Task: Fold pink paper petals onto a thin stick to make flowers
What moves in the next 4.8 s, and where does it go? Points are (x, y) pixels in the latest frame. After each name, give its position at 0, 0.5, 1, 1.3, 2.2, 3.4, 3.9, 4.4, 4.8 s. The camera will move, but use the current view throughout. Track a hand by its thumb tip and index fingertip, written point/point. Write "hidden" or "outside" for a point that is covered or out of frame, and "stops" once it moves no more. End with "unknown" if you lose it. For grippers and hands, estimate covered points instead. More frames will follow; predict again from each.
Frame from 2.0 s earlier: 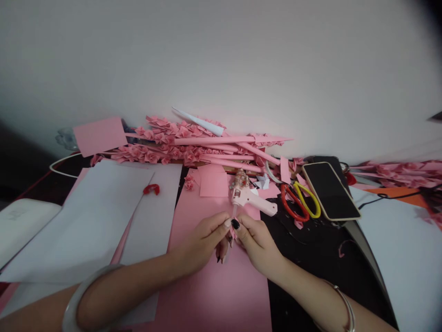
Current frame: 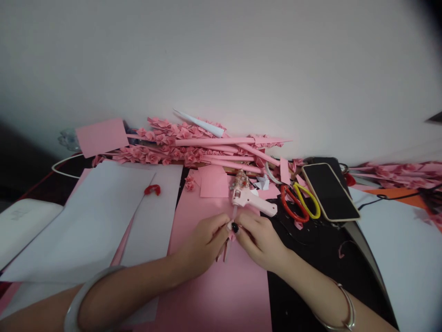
left hand: (230, 226)/(225, 242) (233, 223)/(227, 240) (232, 220)/(227, 237) (231, 226)/(226, 238) (233, 220)/(230, 237) (235, 229)/(228, 239) (233, 223)/(230, 237) (234, 216)/(230, 237) (233, 217)/(229, 232)
right hand: (237, 228)/(240, 238) (237, 226)/(241, 241) (238, 233)/(239, 241) (238, 232)/(241, 243) (240, 225)/(239, 240) (235, 230)/(236, 247) (236, 225)/(240, 241) (240, 222)/(249, 237) (239, 224)/(247, 240)

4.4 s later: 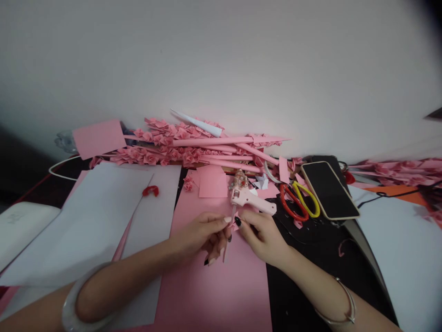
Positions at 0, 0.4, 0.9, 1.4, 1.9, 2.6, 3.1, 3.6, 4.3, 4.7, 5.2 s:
small pink paper flower: (233, 225) (233, 226) (234, 228) (232, 217) (231, 215) (230, 217) (229, 218) (225, 210) (217, 199) stops
pale pink hot glue gun: (246, 196) (246, 196) (246, 196) (246, 196) (246, 196) (246, 196) (246, 196) (246, 196) (251, 193) (257, 194) (254, 200)
left hand: (233, 216)/(229, 238) (232, 217)/(228, 233) (236, 223)/(228, 235) (219, 221)/(221, 234) (227, 218)/(227, 217) (231, 222)/(228, 213) (232, 223)/(234, 212) (229, 215)/(230, 210) (220, 202)/(217, 195) (217, 200)/(213, 192) (219, 203)/(212, 194)
right hand: (239, 222)/(248, 237) (237, 224)/(246, 240) (238, 224)/(244, 241) (241, 221)/(238, 239) (234, 217)/(242, 232) (236, 222)/(245, 233) (236, 221)/(245, 233) (241, 220)/(242, 229) (254, 202)/(253, 186) (250, 203)/(247, 192) (248, 209)/(243, 201)

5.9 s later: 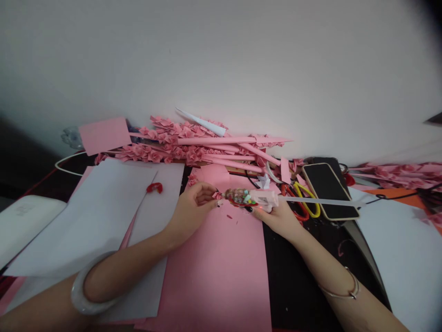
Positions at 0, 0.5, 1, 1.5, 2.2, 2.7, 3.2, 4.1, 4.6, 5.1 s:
small pink paper flower: (218, 196) (218, 197) (218, 197) (219, 196) (223, 200) (232, 215) (233, 214) stops
pale pink hot glue gun: (256, 198) (255, 199) (254, 199) (260, 195) (253, 188) stops
left hand: (222, 201)/(216, 193) (221, 202)/(217, 197) (221, 202)/(217, 197) (222, 201)/(217, 197) (226, 205)/(222, 199) (234, 219)/(236, 214) (234, 218)/(240, 212) (234, 221)/(236, 203) (234, 220)/(236, 205) (234, 222)/(237, 209)
right hand: (250, 207)/(244, 198) (250, 208)/(248, 203) (250, 208)/(247, 205) (254, 202)/(251, 199) (256, 202)/(255, 182) (242, 222)/(237, 213) (243, 218)/(238, 213) (245, 213)/(242, 208) stops

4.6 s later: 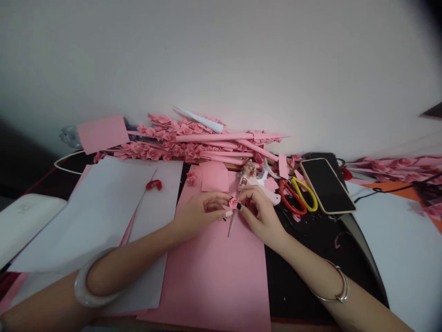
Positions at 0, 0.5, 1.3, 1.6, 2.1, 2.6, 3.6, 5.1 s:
small pink paper flower: (233, 204) (232, 206) (230, 208) (230, 209) (230, 209) (230, 209) (224, 199) (228, 204)
left hand: (232, 214)/(234, 200) (232, 216)/(235, 204) (232, 213)/(235, 208) (233, 213)/(235, 210) (231, 213)/(234, 210) (231, 213)/(235, 214) (226, 202)/(227, 199) (230, 207)/(233, 201)
right hand: (243, 207)/(239, 203) (242, 208)/(238, 205) (241, 211)/(236, 208) (240, 211)/(236, 209) (240, 211)/(236, 210) (239, 211)/(235, 210) (248, 202)/(250, 213) (247, 205)/(241, 208)

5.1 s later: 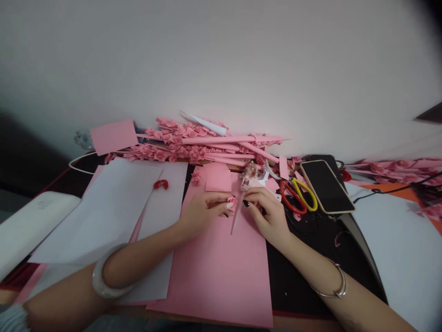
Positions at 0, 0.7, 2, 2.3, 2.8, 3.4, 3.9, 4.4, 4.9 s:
small pink paper flower: (231, 202) (231, 201) (231, 200) (232, 204) (234, 207) (237, 209) (236, 207) (230, 200) (230, 199)
left hand: (234, 204)/(236, 200) (233, 202)/(234, 198) (232, 202)/(235, 197) (234, 205)/(240, 201) (235, 209)/(240, 210) (236, 212)/(240, 210) (235, 209)/(239, 204) (232, 202)/(233, 198) (232, 200)/(233, 198)
right hand: (249, 203)/(244, 206) (251, 202)/(243, 206) (251, 201)/(249, 211) (246, 205)/(241, 204) (241, 204)/(244, 211) (243, 206)/(246, 212) (243, 204)/(246, 207) (250, 196)/(255, 205) (243, 202)/(247, 208)

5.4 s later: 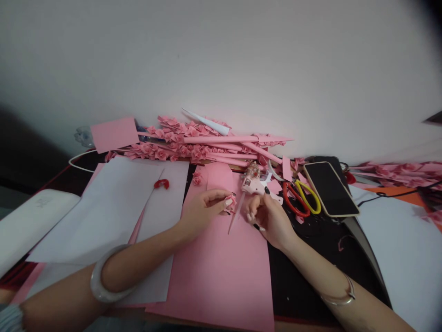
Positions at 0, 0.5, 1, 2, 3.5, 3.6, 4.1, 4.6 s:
small pink paper flower: (231, 200) (230, 200) (230, 199) (229, 199) (237, 217) (238, 218) (240, 219) (237, 217)
left hand: (233, 201)/(235, 198) (232, 200)/(234, 197) (232, 199)/(233, 196) (231, 198)/(232, 196) (240, 221)/(233, 212) (240, 221)/(235, 213) (242, 224)/(239, 221) (239, 220)/(236, 214)
right hand: (263, 191)/(256, 215) (247, 200)/(255, 215) (251, 196)/(251, 214) (242, 207)/(246, 214) (241, 209)/(249, 216) (242, 210)/(250, 217) (243, 212)/(248, 220) (238, 212)/(246, 216)

